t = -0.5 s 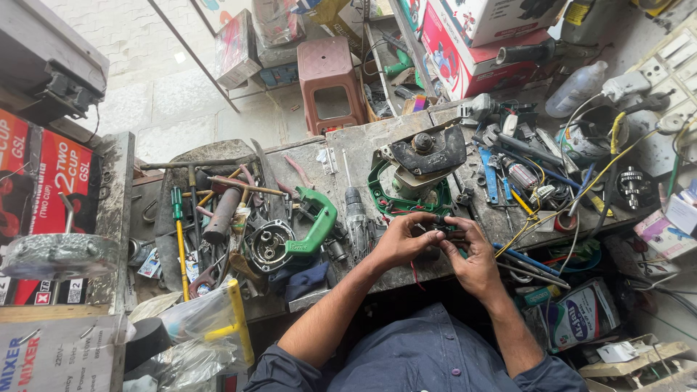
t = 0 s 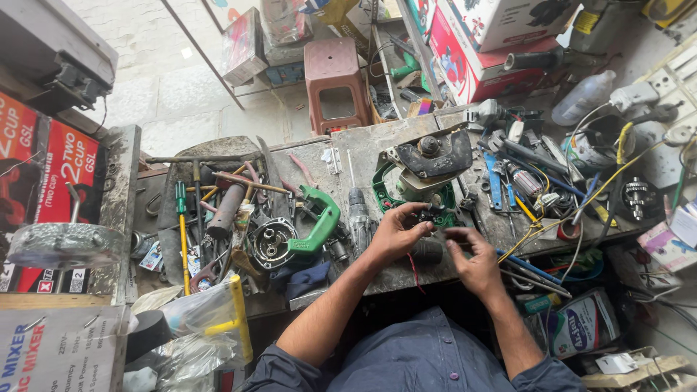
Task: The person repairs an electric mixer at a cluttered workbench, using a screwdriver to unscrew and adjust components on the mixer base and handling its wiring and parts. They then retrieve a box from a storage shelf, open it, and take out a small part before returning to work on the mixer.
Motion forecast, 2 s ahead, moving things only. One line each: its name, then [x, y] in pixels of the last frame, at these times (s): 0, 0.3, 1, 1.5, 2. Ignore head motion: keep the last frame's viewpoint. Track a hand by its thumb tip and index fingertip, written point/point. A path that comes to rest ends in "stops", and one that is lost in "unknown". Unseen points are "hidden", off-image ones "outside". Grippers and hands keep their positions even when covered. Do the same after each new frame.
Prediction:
small black switch with red wires: [423, 217] [416, 214] [412, 207] stops
left hand: [430, 226]/[431, 209] [430, 222]/[426, 204] [423, 215]/[416, 198] stops
right hand: [447, 243]/[446, 232] [434, 248]/[433, 238] [460, 241]/[466, 232] [467, 236]/[473, 229] [504, 198]/[510, 190]

